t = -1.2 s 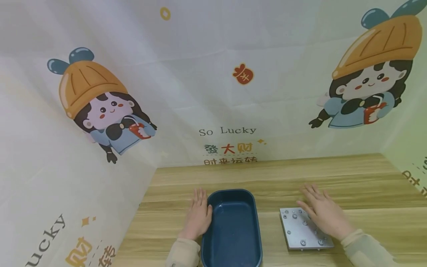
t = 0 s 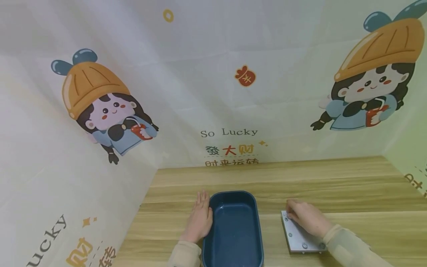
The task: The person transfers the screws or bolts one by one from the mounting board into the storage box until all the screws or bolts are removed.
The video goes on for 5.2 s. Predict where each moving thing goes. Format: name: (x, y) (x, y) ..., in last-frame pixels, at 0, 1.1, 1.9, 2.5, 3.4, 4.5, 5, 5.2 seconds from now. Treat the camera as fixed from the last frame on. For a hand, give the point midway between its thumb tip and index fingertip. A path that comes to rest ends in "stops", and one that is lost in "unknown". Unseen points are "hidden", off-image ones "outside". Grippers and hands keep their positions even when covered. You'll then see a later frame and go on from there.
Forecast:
small metal screw: (288, 214) (246, 200) (239, 204) (232, 207) stops
small metal screw: hidden hidden hidden hidden (300, 213) (294, 201) (269, 194) (257, 194)
right hand: (276, 209) (239, 193) (219, 201) (240, 192) (288, 208) (284, 194) (260, 185) (251, 184)

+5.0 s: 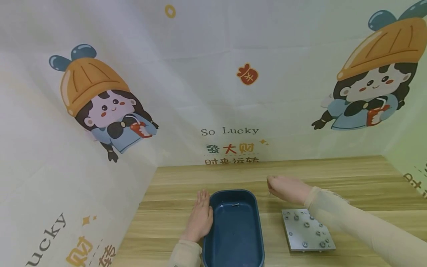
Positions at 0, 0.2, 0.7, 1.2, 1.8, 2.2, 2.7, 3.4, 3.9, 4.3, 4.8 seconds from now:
small metal screw: (270, 193) (257, 193) (235, 202) (233, 214) (236, 221) stops
small metal screw: hidden hidden hidden hidden hidden hidden (313, 212) (314, 212) (313, 206) (301, 190) (267, 184)
right hand: (261, 185) (252, 183) (230, 193) (226, 204) (233, 196) (257, 190) (296, 199) (302, 207) (301, 201) (288, 183) (257, 178)

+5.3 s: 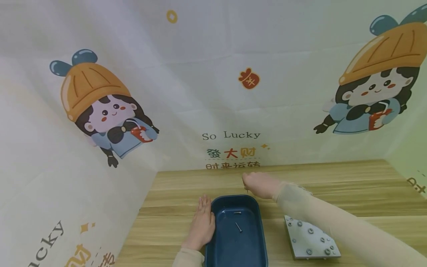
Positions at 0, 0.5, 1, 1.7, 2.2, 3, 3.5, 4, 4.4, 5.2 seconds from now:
small metal screw: (248, 191) (230, 199) (231, 221) (236, 227) stops
short metal screw: (290, 224) (290, 224) (290, 224) (290, 224) (290, 224) (289, 223) (289, 223) (285, 215) (270, 206) (238, 208)
right hand: (239, 184) (224, 191) (221, 201) (236, 197) (260, 199) (279, 217) (278, 218) (274, 208) (259, 200) (232, 200)

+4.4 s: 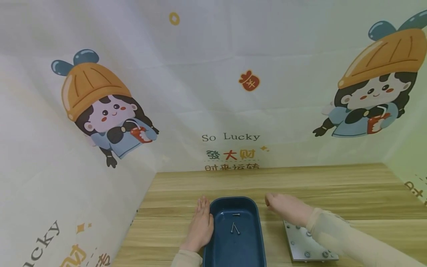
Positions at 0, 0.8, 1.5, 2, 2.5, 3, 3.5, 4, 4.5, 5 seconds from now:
short metal screw: (269, 208) (237, 209) (228, 215) (230, 215) stops
large metal bolt: (309, 234) (309, 234) (309, 234) (309, 234) (309, 234) (309, 234) (309, 234) (309, 232) (305, 223) (273, 204)
right hand: (258, 201) (231, 201) (222, 208) (225, 206) (246, 197) (281, 205) (295, 220) (293, 219) (291, 211) (264, 198)

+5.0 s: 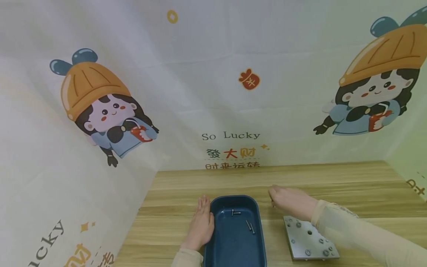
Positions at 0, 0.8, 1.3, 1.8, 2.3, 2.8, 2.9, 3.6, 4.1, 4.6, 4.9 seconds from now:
large metal bolt: (273, 203) (238, 212) (235, 224) stops
medium metal screw: hidden hidden hidden hidden hidden (320, 224) (321, 224) (321, 225) (321, 224) (304, 210) (278, 203)
right hand: (264, 197) (232, 203) (227, 210) (233, 208) (263, 200) (300, 210) (305, 216) (308, 219) (309, 214) (291, 200) (273, 192)

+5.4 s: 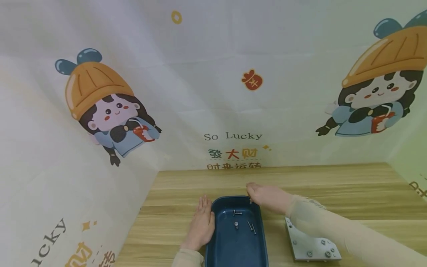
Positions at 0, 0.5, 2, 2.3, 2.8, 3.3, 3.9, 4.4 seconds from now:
medium metal screw: (251, 201) (232, 214) (230, 217) stops
medium metal screw: (295, 242) (295, 242) hidden hidden (294, 241) (294, 239) (286, 222) hidden
right hand: (245, 187) (225, 202) (273, 207) (275, 220) (277, 228) (278, 224) (269, 205) unknown

